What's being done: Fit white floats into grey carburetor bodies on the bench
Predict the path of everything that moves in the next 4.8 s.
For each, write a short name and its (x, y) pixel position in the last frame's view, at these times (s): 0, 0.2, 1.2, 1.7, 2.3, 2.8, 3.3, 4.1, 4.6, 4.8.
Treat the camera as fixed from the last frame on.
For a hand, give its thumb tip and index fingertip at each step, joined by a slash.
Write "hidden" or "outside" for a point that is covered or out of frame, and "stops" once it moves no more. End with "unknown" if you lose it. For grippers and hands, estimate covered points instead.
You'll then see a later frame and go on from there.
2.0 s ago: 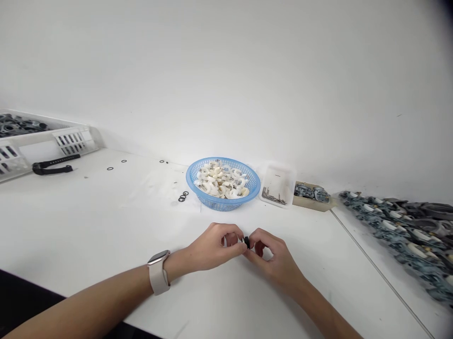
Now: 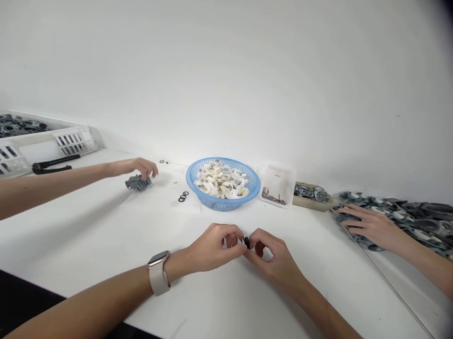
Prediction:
small black plastic fitting: (246, 242) (246, 242) (242, 252) (244, 255) (244, 255) (248, 261) (248, 261) (243, 253) stops
grey carburetor body: (138, 183) (138, 183) (141, 181) hidden hidden (191, 184) (278, 246) (275, 243) (263, 241) (257, 244)
left hand: (242, 247)/(242, 247) (242, 247)/(243, 246) (155, 176)/(153, 170) (157, 180)/(155, 172) (155, 174)/(152, 167) (190, 178)/(186, 155) (262, 236)/(257, 204) (241, 258)/(241, 252) (252, 265)/(254, 228) (262, 269)/(260, 228)
right hand: (245, 247)/(253, 254) (245, 247)/(254, 254) (245, 251)/(243, 249) (249, 249)/(247, 250) (251, 249)/(246, 250) (252, 247)/(248, 244) (268, 251)/(262, 216) (264, 251)/(262, 226) (262, 244)/(260, 221) (267, 216)/(266, 205)

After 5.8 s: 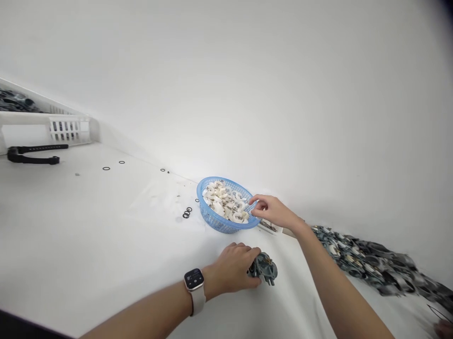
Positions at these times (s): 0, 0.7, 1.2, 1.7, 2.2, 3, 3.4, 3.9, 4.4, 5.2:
grey carburetor body: (263, 268) (264, 269) (266, 270) (275, 276) (270, 273) (262, 269) (265, 270) stops
white plastic float: (251, 207) (262, 264) (263, 263) hidden hidden (264, 265) stops
small metal pin: hidden hidden hidden hidden hidden hidden hidden hidden (274, 219) (274, 258)
left hand: (261, 283)/(258, 262) (262, 285)/(260, 261) (267, 273)/(264, 263) (269, 270)/(287, 267) (269, 282)/(296, 287) (268, 285)/(269, 256) (268, 278)/(269, 264) (268, 274)/(269, 263) stops
right hand: (255, 212)/(250, 208) (266, 243)/(263, 236) (276, 225)/(277, 227) (286, 264)/(272, 262) (289, 290)/(274, 263) (271, 271)/(265, 246) (276, 225)/(272, 222) (259, 219)/(260, 217) (278, 222)/(274, 219) (277, 254)/(274, 254)

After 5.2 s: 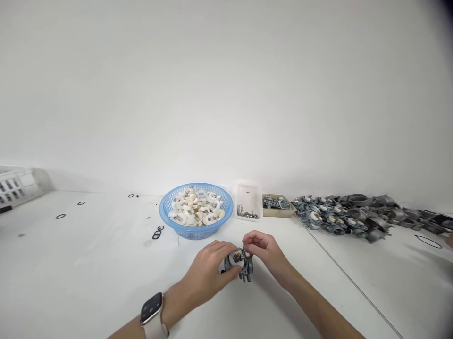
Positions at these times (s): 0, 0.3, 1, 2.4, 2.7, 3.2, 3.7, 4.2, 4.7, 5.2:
grey carburetor body: (239, 264) (240, 264) (242, 264) (241, 264) (243, 263) (336, 235) (348, 235) (344, 229) hidden hidden
white plastic float: (236, 258) (237, 258) (238, 258) (238, 258) (240, 260) (333, 233) (345, 235) (342, 227) hidden hidden
left hand: (239, 267)/(242, 254) (240, 266)/(244, 252) (239, 265)/(245, 251) (238, 265)/(242, 248) (227, 255)/(235, 242) (226, 262)/(235, 247) (226, 264)/(237, 249) (227, 269)/(240, 255) (181, 251)/(184, 242) (111, 202)/(114, 202)
right hand: (244, 244)/(244, 244) (244, 244)/(244, 243) (243, 243)/(239, 244) (249, 263)/(240, 243) (244, 281)/(233, 239) (326, 238)/(331, 222) (337, 233)/(351, 230) (332, 223)/(348, 219) (242, 247)/(241, 238) unknown

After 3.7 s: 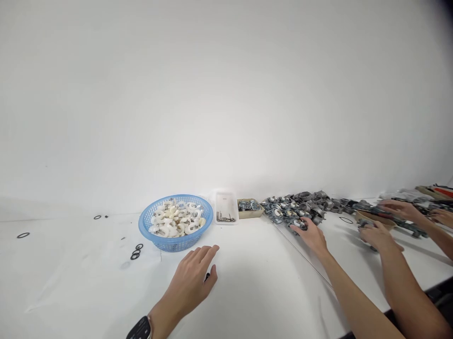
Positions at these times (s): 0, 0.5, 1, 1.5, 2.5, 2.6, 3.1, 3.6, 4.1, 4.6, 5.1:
small black plastic fitting: (207, 277) (207, 277) (207, 277) (207, 277) (209, 278) (208, 278) (210, 282) stops
left hand: (210, 265)/(219, 249) (212, 268)/(222, 254) (169, 260)/(171, 252) (93, 223)/(93, 224) (207, 287)/(200, 282) (207, 287)/(200, 283) (210, 292)/(203, 286) (210, 290)/(202, 285) (209, 289)/(201, 286) (209, 294)/(202, 291) (208, 289)/(200, 290)
right hand: (292, 223)/(301, 219) (288, 215)/(298, 211) (223, 248)/(221, 241) unknown

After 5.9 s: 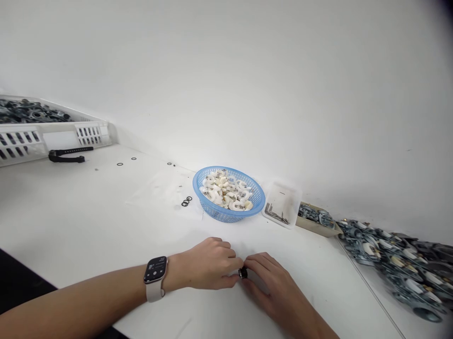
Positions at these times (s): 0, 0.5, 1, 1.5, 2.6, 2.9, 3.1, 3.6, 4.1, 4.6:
right hand: (250, 278)/(242, 276) (250, 280)/(242, 278) (248, 279)/(242, 279) (248, 279)/(241, 278) (248, 277)/(243, 279) (248, 277)/(243, 281) stops

